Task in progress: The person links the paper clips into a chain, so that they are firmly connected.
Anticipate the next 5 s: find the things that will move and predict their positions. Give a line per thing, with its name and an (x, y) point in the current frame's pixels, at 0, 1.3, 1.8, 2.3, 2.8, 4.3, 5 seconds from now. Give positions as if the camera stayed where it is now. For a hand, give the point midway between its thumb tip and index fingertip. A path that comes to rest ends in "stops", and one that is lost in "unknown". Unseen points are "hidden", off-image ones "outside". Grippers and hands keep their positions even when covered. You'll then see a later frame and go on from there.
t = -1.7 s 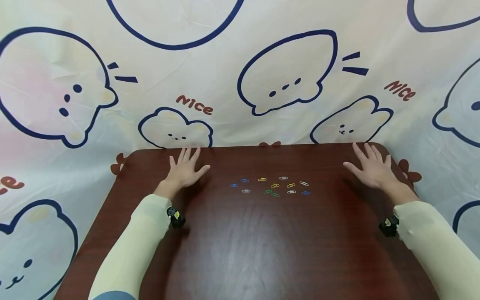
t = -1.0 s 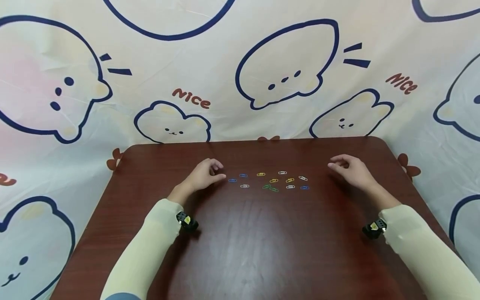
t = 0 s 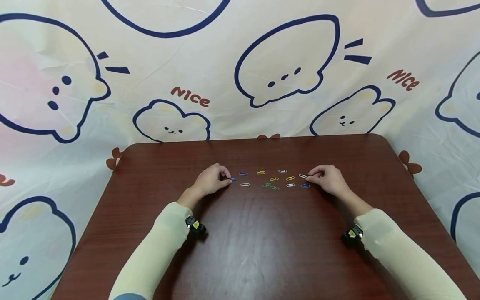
blue paper clip: (233, 179) (231, 175) (231, 175) (234, 170) (244, 165) (266, 156) (269, 155)
white paper clip: (303, 176) (302, 177) (303, 176) (307, 169) (303, 164) (274, 154) (272, 155)
left hand: (226, 181) (224, 175) (223, 173) (226, 169) (235, 165) (257, 156) (260, 156)
right hand: (303, 178) (301, 179) (303, 177) (305, 169) (301, 164) (273, 153) (270, 154)

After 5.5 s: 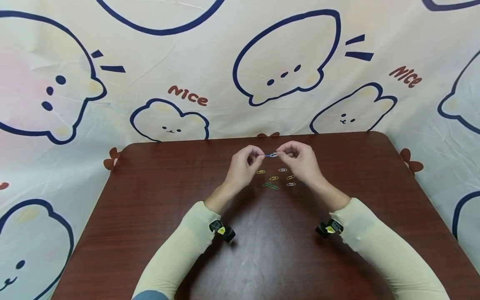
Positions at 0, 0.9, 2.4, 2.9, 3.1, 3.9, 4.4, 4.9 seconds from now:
blue paper clip: (268, 156) (266, 155) (264, 155) (260, 155) (257, 155) (250, 153) stops
white paper clip: (274, 154) (272, 152) (267, 154) (264, 154) (262, 154) (255, 153) stops
left hand: (258, 156) (258, 158) (257, 155) (254, 155) (252, 155) (244, 154) stops
right hand: (272, 152) (272, 151) (263, 152) (268, 152) (275, 155) (307, 167) (314, 177) (310, 185)

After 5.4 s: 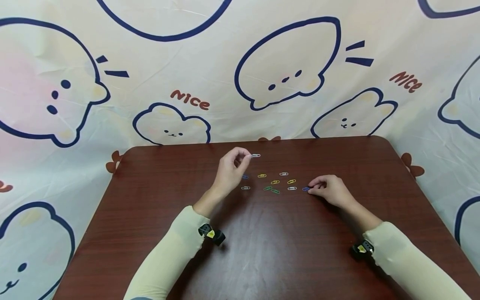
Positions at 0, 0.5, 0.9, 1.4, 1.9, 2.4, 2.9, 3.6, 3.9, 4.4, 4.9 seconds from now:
white paper clip: (256, 155) (256, 155) (256, 156) (255, 156) (255, 155) (257, 156) (260, 155) (266, 155) stops
blue paper clip: (306, 188) (305, 190) (305, 191) (307, 188) (308, 178) (306, 171) (297, 161) (281, 154) (274, 153) stops
left hand: (246, 157) (246, 157) (246, 157) (245, 157) (245, 157) (247, 157) (249, 156) (256, 156) stops
right hand: (305, 189) (302, 191) (303, 192) (305, 188) (306, 178) (304, 172) (295, 163) (279, 154) (271, 153) stops

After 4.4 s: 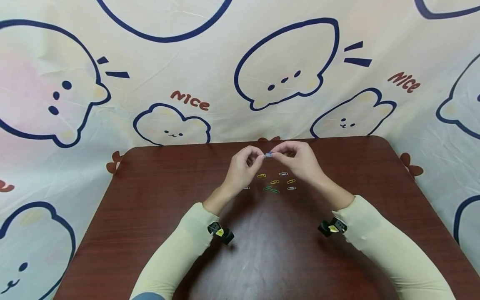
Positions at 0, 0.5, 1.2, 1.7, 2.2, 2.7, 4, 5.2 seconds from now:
blue paper clip: hidden hidden hidden (274, 163) (267, 162) (268, 162) (260, 166) (258, 166)
white paper clip: (268, 155) (266, 156) (265, 157) (272, 157) (268, 158) (268, 158) (260, 160) (259, 160)
right hand: (267, 154) (271, 155) (270, 153) (270, 153) (270, 153) (267, 153) (284, 162) (291, 176)

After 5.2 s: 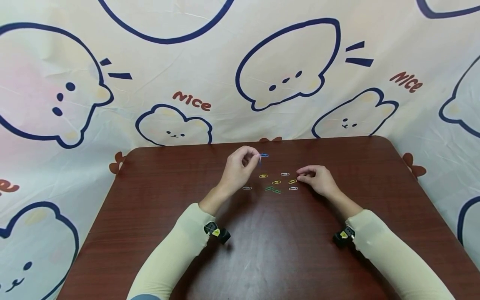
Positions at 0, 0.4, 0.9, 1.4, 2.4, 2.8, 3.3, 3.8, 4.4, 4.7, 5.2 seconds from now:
yellow paper clip: (293, 181) (293, 181) (292, 181) (290, 182) (293, 178) (295, 173) (295, 167) (290, 162) (280, 156) (275, 155) (271, 155)
right hand: (293, 176) (291, 178) (289, 179) (288, 181) (292, 179) (294, 174) (294, 168) (289, 163) (279, 156) (274, 155) (270, 155)

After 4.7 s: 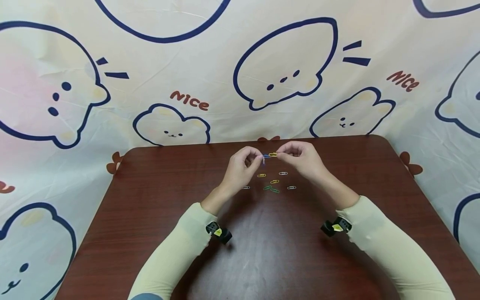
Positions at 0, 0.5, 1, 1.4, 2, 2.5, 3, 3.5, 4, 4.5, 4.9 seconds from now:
blue paper clip: (264, 167) (264, 167) hidden hidden hidden (261, 166) (261, 166) (276, 171) (273, 171) (268, 171) (266, 171)
white paper clip: (264, 161) (264, 161) hidden hidden hidden (261, 161) (261, 161) (273, 166) (271, 165) (267, 166) (265, 166)

